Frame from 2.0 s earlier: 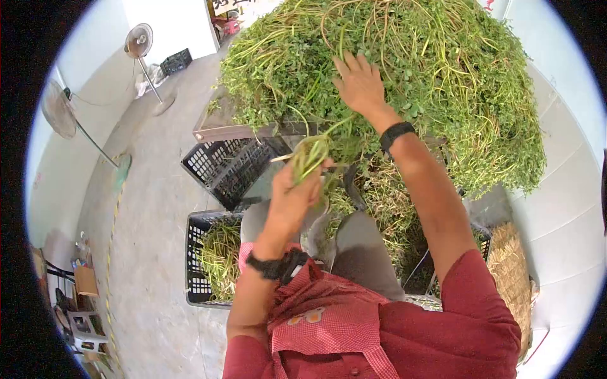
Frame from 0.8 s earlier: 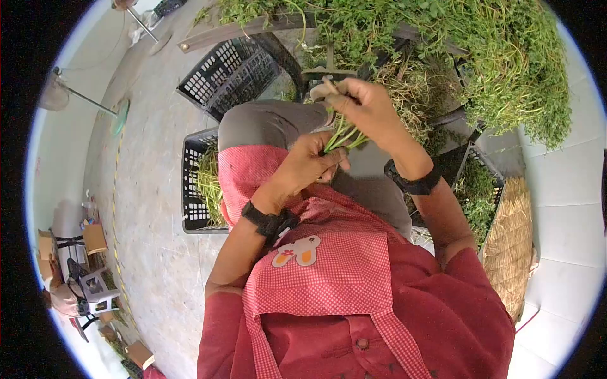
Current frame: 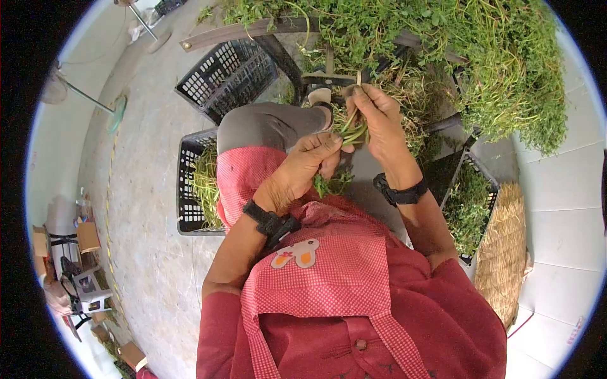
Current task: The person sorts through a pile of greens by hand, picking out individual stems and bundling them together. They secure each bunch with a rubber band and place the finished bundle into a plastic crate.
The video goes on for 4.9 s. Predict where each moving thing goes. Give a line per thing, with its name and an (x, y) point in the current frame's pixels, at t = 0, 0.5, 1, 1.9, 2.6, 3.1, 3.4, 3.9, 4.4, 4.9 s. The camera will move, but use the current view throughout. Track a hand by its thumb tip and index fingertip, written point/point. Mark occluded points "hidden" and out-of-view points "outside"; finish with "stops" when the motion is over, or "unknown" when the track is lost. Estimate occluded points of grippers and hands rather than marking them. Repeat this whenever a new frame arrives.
bunch of green stems: (345, 138) (342, 152) (349, 143) (349, 145) (353, 150) (358, 147) (360, 145) (353, 147) (354, 146) (328, 162)
left hand: (339, 137)/(351, 149) (341, 139)/(351, 146) (334, 133)/(339, 136) (337, 141)/(344, 141) (347, 146)/(350, 150) (354, 157)/(351, 152) (351, 158)/(345, 154) (347, 156)/(346, 148) (351, 155)/(347, 149) (338, 152)/(333, 148)
right hand: (353, 90)/(341, 95) (352, 99)/(340, 104) (374, 91)/(357, 92) (358, 105)/(347, 109) (360, 107)/(352, 116) (350, 113)/(346, 114) (361, 109)/(353, 122) (350, 114)/(349, 124) (350, 114)/(345, 124) (338, 137)/(336, 130)

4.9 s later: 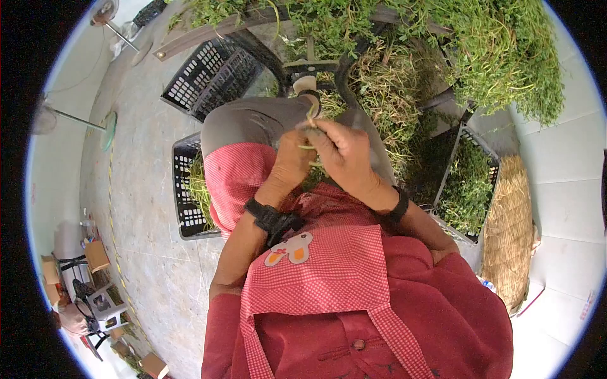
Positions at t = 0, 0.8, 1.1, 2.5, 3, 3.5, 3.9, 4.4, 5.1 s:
bunch of green stems: (311, 152) (300, 137) (291, 139) (293, 143) (296, 145) (294, 142) (290, 145) (284, 156) (282, 146)
left hand: (322, 140)/(316, 136) (312, 130)/(312, 131) (304, 119)/(313, 117) (267, 107)/(283, 124) (273, 108)/(289, 128) (297, 117)/(309, 127) (294, 118)/(306, 113) (250, 108)/(257, 129) (242, 107)/(252, 121)
right hand: (316, 125)/(314, 117) (391, 70)/(397, 56) (377, 87)/(378, 77) (309, 142)/(307, 134) (309, 137)/(304, 138) (327, 122)/(326, 113) (353, 103)/(356, 100) (406, 98)/(406, 96) (304, 156)/(305, 142)

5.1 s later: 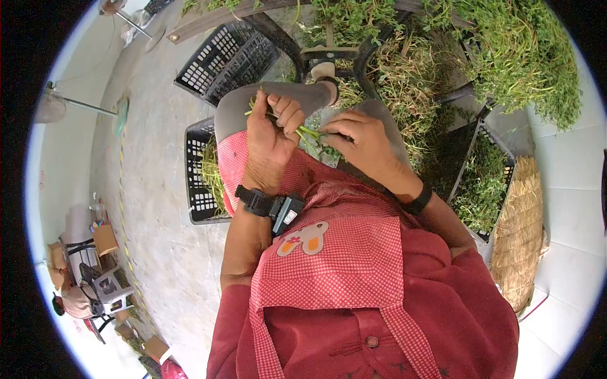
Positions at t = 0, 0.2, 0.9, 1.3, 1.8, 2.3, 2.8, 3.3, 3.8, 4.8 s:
bunch of green stems: (302, 131) (305, 130) (292, 126) (284, 119) (286, 122) (293, 125) (293, 129) (288, 130) (290, 126) (252, 133)
handful of leafy tips: hidden hidden hidden hidden hidden (387, 107) (345, 127) (345, 131) (327, 141) (366, 127)
left hand: (260, 90)/(270, 104) (271, 89)/(287, 101) (238, 87)/(245, 110) (236, 86)/(242, 105) (240, 91)/(249, 108) (235, 93)/(245, 114) (241, 94)/(248, 114) (234, 98)/(241, 115) (234, 95)/(239, 113) (201, 109)/(204, 133)
right hand: (324, 143)/(325, 128) (332, 136)/(332, 129) (385, 77)/(378, 83) (322, 136)/(320, 126) (309, 139)/(310, 130) (385, 82)/(375, 83) (324, 137)/(324, 122) (327, 137)/(322, 131) (307, 147)/(312, 131) (356, 99)/(346, 101)

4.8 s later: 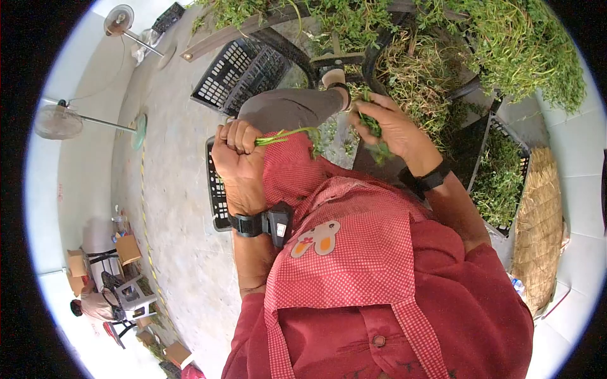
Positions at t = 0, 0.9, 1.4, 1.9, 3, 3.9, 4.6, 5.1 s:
bunch of green stems: (267, 140) (266, 145) (257, 142) (248, 144) (253, 144) stops
handful of leafy tips: (372, 127) (340, 120) (340, 132) (336, 131) (317, 118) (357, 130) (316, 140) (312, 129)
left hand: (219, 120)/(224, 141) (217, 122)/(223, 144) (206, 126)/(211, 146) (192, 133)/(201, 151) (204, 135)/(215, 146) (206, 137)/(214, 149) (205, 142)/(214, 154) (205, 134)/(216, 146)
right hand: (359, 101)/(351, 105) (321, 125)/(315, 113) (320, 145)/(322, 142) (319, 140)/(321, 136) (296, 122)/(305, 124) (346, 107)/(344, 113) (306, 115)/(299, 121) (298, 103)/(296, 115)

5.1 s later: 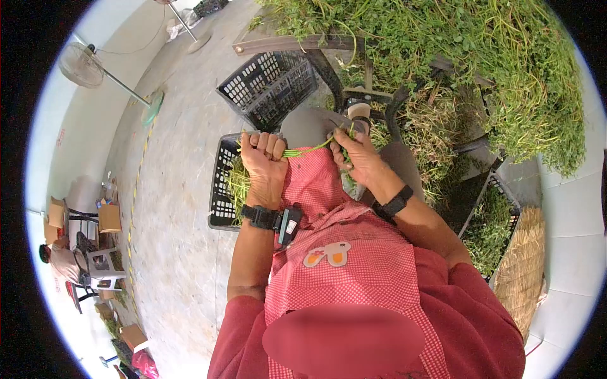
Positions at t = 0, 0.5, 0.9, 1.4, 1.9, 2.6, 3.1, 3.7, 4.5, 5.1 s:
bunch of green stems: (291, 153) (292, 152) (292, 153) (293, 153) (291, 156) (238, 138) (189, 145) hidden hidden hidden
handful of leafy tips: (345, 153) (351, 144) (354, 162) (352, 140) (348, 173) (373, 159) (393, 177) (501, 190) hidden hidden
left hand: (244, 129)/(254, 144) (246, 128)/(255, 144) (246, 129)/(254, 145) (245, 132)/(257, 145) (237, 131)/(254, 154) (209, 128)/(250, 123) (198, 137)/(203, 140) (244, 121)/(248, 117) (437, 90)/(435, 95) (403, 72)/(406, 81)
right hand: (340, 128)/(334, 138) (333, 144)/(329, 137) (344, 135)/(344, 147) (332, 138)/(332, 142) (333, 149)/(335, 161) (364, 134)/(362, 143) (390, 149)/(387, 157) (508, 176)/(503, 179) (530, 193)/(524, 183) (466, 21)/(462, 27)

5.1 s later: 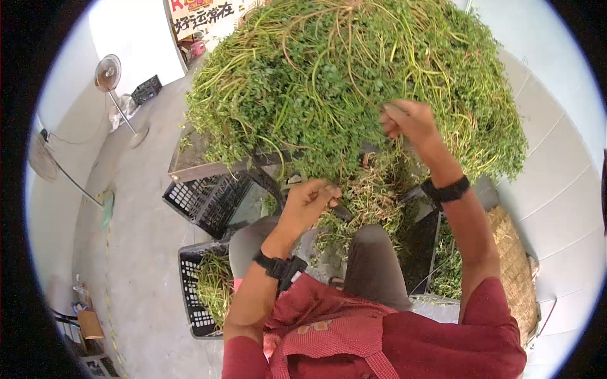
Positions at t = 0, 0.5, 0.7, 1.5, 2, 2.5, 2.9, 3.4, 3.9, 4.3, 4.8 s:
branching leafy green stem: hidden (329, 74) (335, 75) (269, 139) (247, 195) (262, 195) (285, 194) (296, 192) (301, 193) (301, 186) (297, 193)
left hand: (332, 189)/(337, 194) (298, 187)/(306, 192) (292, 186)/(301, 190) (269, 149)/(278, 146) (223, 162)/(236, 164) (243, 161)/(259, 166) (267, 164)/(284, 168) (283, 172)/(298, 176) (286, 175)/(303, 180) (295, 180)/(306, 183) (287, 179)/(297, 183)
right hand: (386, 106)/(383, 113) (314, 76)/(320, 80) (330, 69)/(329, 74) (288, 157)/(287, 154) (311, 137)/(308, 131) (289, 193)/(292, 195) (303, 197)/(302, 207) (342, 194)/(338, 193) (318, 216)/(320, 214) (303, 207)/(309, 195) (359, 190)/(353, 191)

